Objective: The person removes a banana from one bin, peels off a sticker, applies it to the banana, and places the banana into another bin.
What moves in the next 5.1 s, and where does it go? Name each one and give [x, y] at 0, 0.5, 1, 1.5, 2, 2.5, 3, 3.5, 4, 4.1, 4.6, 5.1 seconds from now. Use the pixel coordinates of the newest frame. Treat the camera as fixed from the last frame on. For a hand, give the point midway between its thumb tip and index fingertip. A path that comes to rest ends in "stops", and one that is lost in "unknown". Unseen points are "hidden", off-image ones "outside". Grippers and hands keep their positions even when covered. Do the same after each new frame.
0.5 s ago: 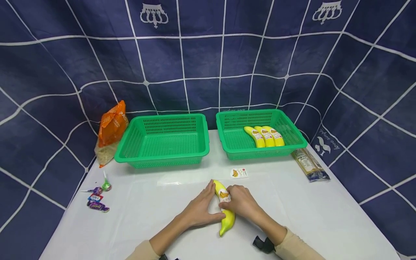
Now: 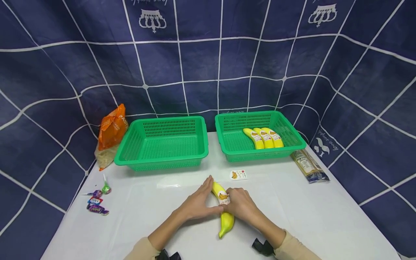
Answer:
yellow banana with sticker: [226, 209] [226, 209] [226, 209] [226, 210] [232, 210] [255, 192] [261, 157] [257, 138] [251, 133] [250, 132] [246, 132] [246, 137]
left hand: [216, 194] [222, 158] [229, 142] stops
right hand: [221, 204] [221, 204] [221, 205] [221, 208] [227, 208] [249, 188] [257, 154] [255, 137] [250, 133] [249, 132] [245, 132] [245, 136]

